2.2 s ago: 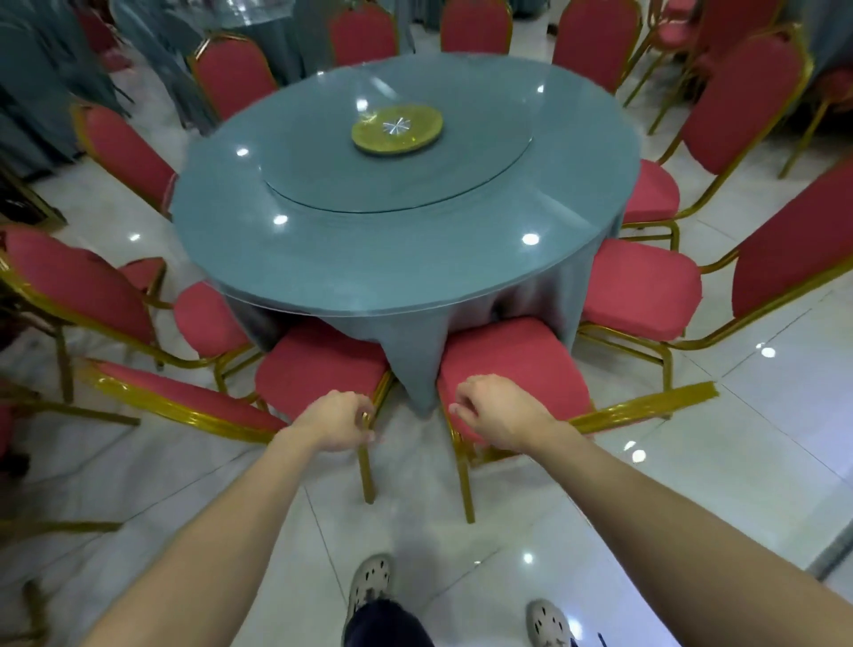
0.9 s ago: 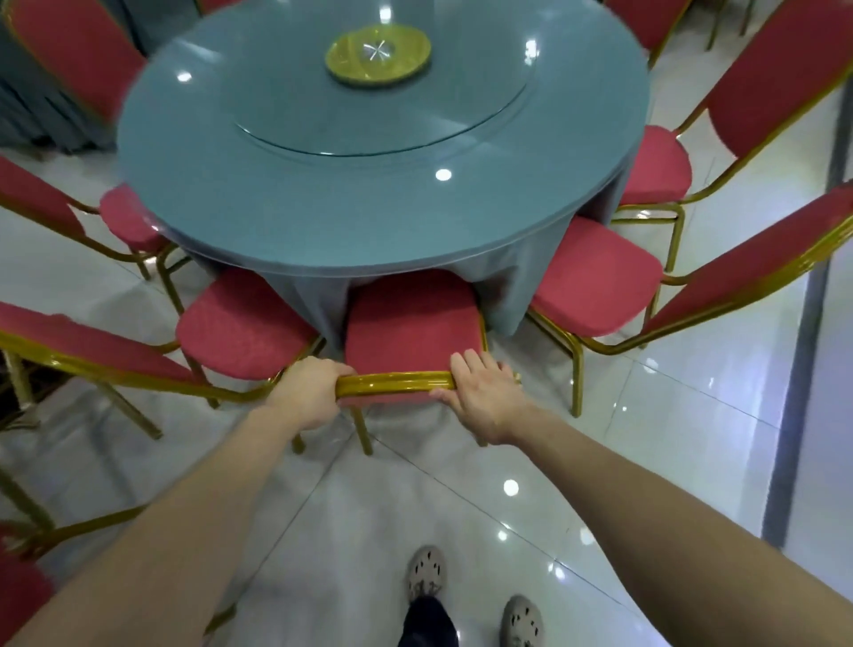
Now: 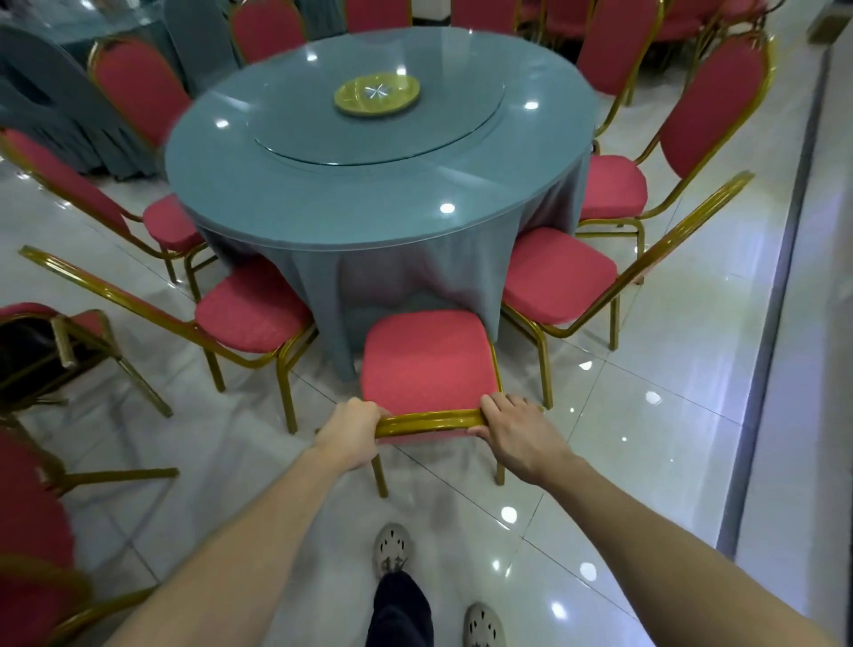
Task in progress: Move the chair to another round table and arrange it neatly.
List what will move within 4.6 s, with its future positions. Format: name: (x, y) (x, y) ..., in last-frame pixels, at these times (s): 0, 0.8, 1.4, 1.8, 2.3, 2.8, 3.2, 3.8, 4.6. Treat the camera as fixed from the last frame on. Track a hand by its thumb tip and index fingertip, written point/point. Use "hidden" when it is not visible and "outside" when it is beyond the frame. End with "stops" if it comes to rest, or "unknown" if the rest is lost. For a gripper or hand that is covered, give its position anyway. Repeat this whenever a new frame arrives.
red banquet chair with gold frame: (426, 374) (424, 346) (416, 340) (419, 352) stops
red banquet chair with gold frame: (237, 313) (237, 313) (237, 313) (237, 313) (237, 313) (220, 298) (224, 298) (212, 294) (194, 300)
left hand: (368, 435)/(394, 431) (368, 382)/(377, 382) (368, 374)/(375, 342) (211, 379)/(216, 346) (69, 309)/(68, 289) (45, 283)/(71, 267) (67, 276)/(87, 275) (54, 275)/(54, 277) (50, 291)/(53, 293)
right hand: (467, 424)/(487, 421) (458, 357)/(476, 360) (434, 333)/(458, 340) (281, 331)/(299, 325) (139, 312)/(169, 307) (101, 270)/(132, 286) (106, 298)/(128, 306) (113, 308)/(124, 307) (76, 313)/(105, 314)

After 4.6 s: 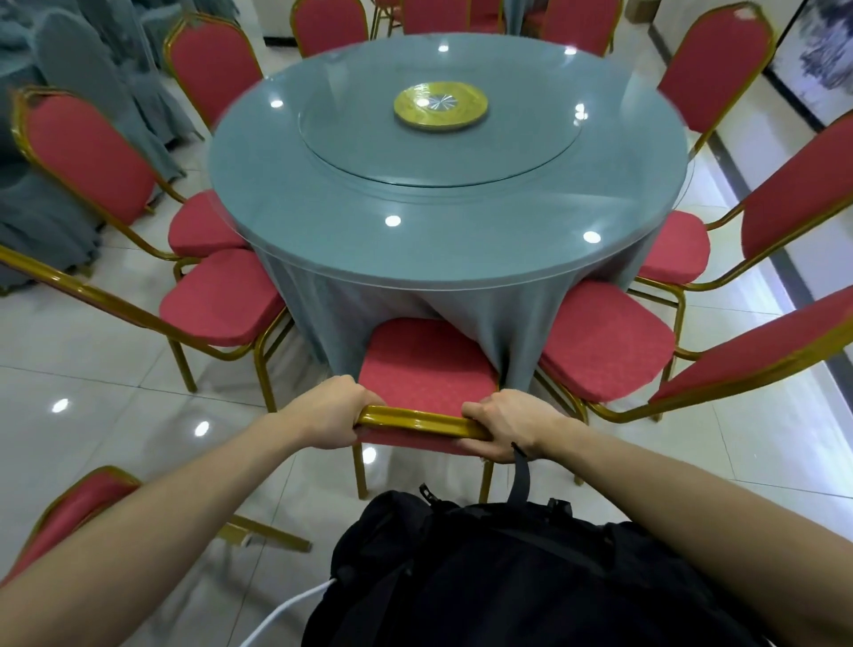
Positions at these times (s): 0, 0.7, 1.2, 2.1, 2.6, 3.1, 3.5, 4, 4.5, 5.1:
red banquet chair with gold frame: (424, 380) (426, 382) (428, 395) (430, 382) (424, 381) (420, 406) stops
red banquet chair with gold frame: (207, 304) (207, 304) (207, 304) (207, 304) (207, 304) (207, 304) (207, 304) (207, 304) (207, 304) (174, 284)
left hand: (361, 431)/(371, 431) (367, 422)/(386, 421) (368, 461)/(372, 465) (380, 435)/(390, 426) (317, 441)/(334, 393) (251, 344)/(259, 321) (232, 318)/(236, 297) (186, 296)/(191, 283) (173, 256)/(182, 249) (23, 231)/(20, 250)
right hand: (456, 440)/(482, 425) (441, 438)/(468, 427) (451, 470)/(474, 463) (457, 442)/(471, 426) (380, 407)/(395, 393) (306, 337)/(317, 322) (316, 313)/(331, 305) (283, 298)/(298, 290) (240, 264)/(257, 262) (100, 252)/(125, 253)

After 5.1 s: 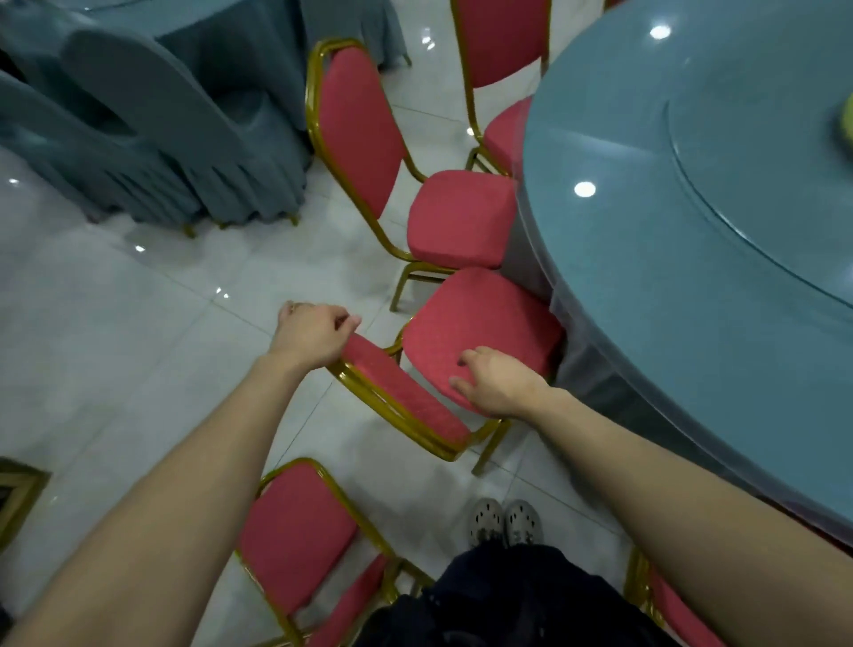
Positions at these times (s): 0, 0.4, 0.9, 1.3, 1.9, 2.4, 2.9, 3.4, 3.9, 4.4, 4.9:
red banquet chair with gold frame: (453, 347) (455, 349) (458, 358) (457, 354) (460, 355) (477, 399) (519, 392) (523, 399) (524, 412) stops
red banquet chair with gold frame: (416, 193) (416, 193) (416, 193) (416, 193) (416, 193) (416, 193) (416, 193) (416, 193) (416, 193) (416, 193) (410, 177)
left hand: (356, 315)/(346, 335) (338, 324)/(331, 348) (337, 318)/(333, 330) (342, 330)/(335, 333) (309, 330)/(315, 333) (311, 357)/(317, 352) (361, 346)/(372, 344) (372, 346)/(386, 353) (350, 311)/(394, 318) (354, 153)/(373, 156) (306, 64)/(339, 64)
right hand: (452, 377)/(466, 365) (336, 382)/(367, 379) (343, 393)/(366, 357) (333, 390)/(358, 358) (336, 378)/(373, 420) (335, 476)/(334, 471) (405, 451)/(412, 458) (408, 466)/(411, 464) (350, 322)/(401, 353) (326, 187)/(353, 203) (291, 114)/(324, 114)

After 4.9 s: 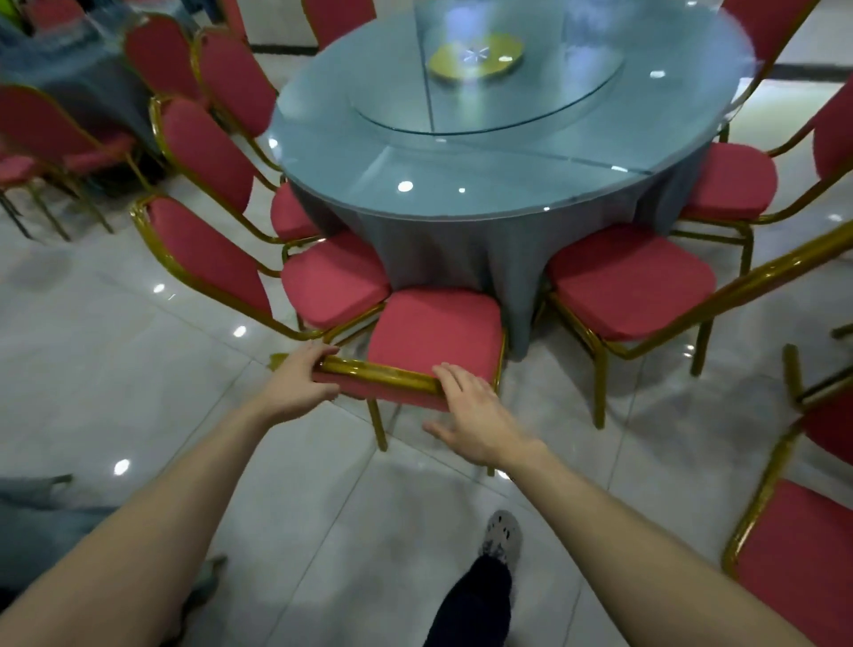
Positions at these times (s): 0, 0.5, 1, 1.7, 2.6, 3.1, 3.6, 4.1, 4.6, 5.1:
red banquet chair with gold frame: (433, 347) (425, 345) (452, 364) (469, 341) (443, 339) stops
red banquet chair with gold frame: (300, 280) (300, 280) (300, 280) (300, 280) (300, 280) (300, 280) (300, 280) (310, 275) (315, 288) (315, 288)
left hand: (341, 391)/(339, 355) (321, 381)/(325, 374) (384, 415)/(382, 419) (400, 381)/(411, 383) (341, 380)/(351, 339) (158, 293)/(165, 275) (112, 198)/(138, 186) (161, 220)/(175, 222) (153, 241)/(149, 238) (137, 233)/(166, 222)
right hand: (424, 419)/(436, 365) (420, 394)/(422, 379) (495, 413)/(489, 402) (530, 376)/(525, 363) (376, 339)/(403, 313) (203, 285)/(224, 270) (177, 211)/(201, 207) (138, 222)/(179, 242) (174, 284)/(175, 279) (117, 222)/(155, 233)

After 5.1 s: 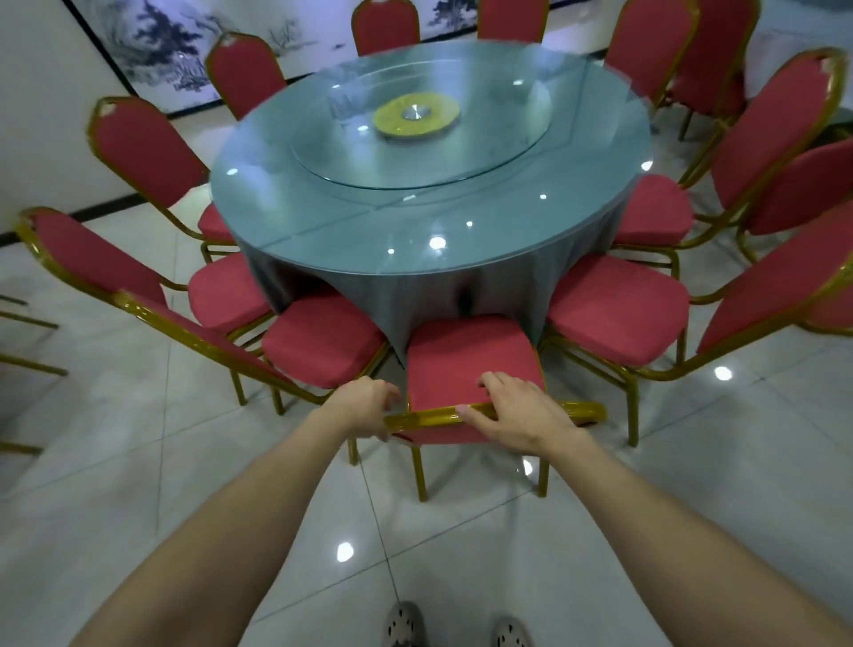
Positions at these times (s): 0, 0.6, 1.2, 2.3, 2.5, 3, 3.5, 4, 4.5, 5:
red banquet chair with gold frame: (473, 378) (481, 394) stops
red banquet chair with gold frame: (304, 347) (282, 333) (285, 328) (285, 375) stops
red banquet chair with gold frame: (197, 287) (197, 287) (197, 287) (197, 287) (197, 287) (192, 278) (207, 277) (207, 285) (217, 290) (217, 290)
left hand: (392, 439)/(399, 398) (147, 342)/(163, 303) (136, 317)/(139, 319) (42, 346)/(80, 322) (24, 290)/(51, 264) (28, 237)/(48, 228) (48, 230)/(52, 235) (43, 224)/(45, 229) outside/(48, 236) (14, 354)/(67, 337)
right hand: (457, 404)/(480, 387) (207, 367)/(231, 346) (204, 350)/(211, 340) (32, 341)/(74, 325) (27, 306)/(55, 300) (37, 257)/(60, 251) (33, 247)/(55, 253) (21, 242)/(39, 248) (11, 274)/(52, 280) (15, 398)/(43, 390)

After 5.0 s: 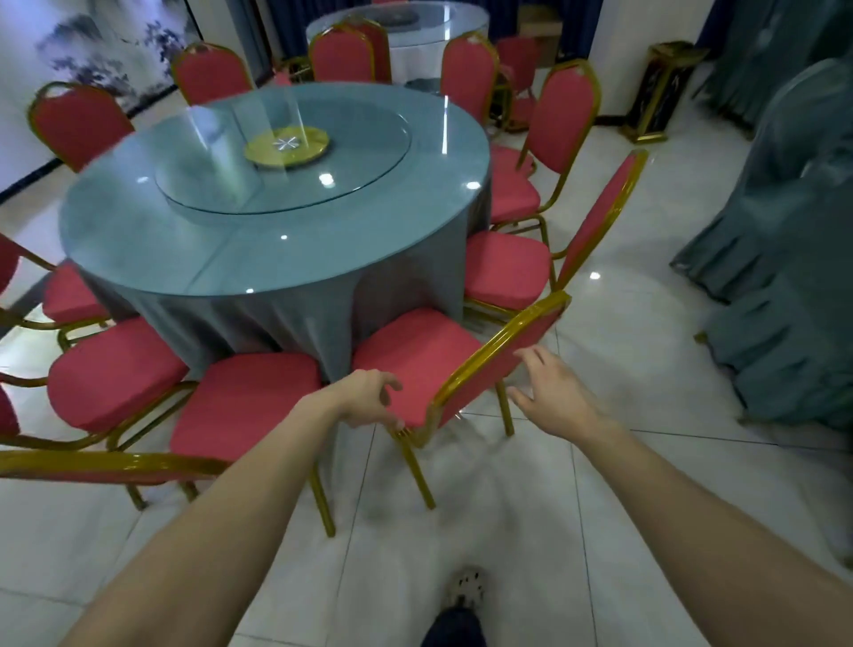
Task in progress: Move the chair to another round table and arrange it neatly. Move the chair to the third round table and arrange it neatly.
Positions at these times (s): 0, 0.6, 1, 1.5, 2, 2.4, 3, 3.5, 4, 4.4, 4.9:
red banquet chair with gold frame: (433, 367) (434, 356) (437, 357) (436, 348) (450, 337) (450, 337) hidden hidden hidden hidden hidden
left hand: (402, 431)/(399, 390) (492, 366)/(483, 359) (483, 372)/(473, 369) (482, 369)/(468, 355) (559, 235)/(542, 234) (607, 166)/(594, 167) (620, 84)/(613, 85) (611, 50)/(604, 53) (589, 33)/(583, 35) (581, 16)/(578, 18) (552, 30)/(548, 33)
right hand: (506, 386)/(515, 352) (546, 304)/(549, 303) (546, 321)/(548, 313) (539, 319)/(534, 304) (617, 213)/(606, 204) (664, 145)/(652, 140) (661, 79)/(655, 77) (643, 47)/(638, 47) (618, 29)/(617, 31) (603, 19)/(602, 21) (574, 22)/(573, 26)

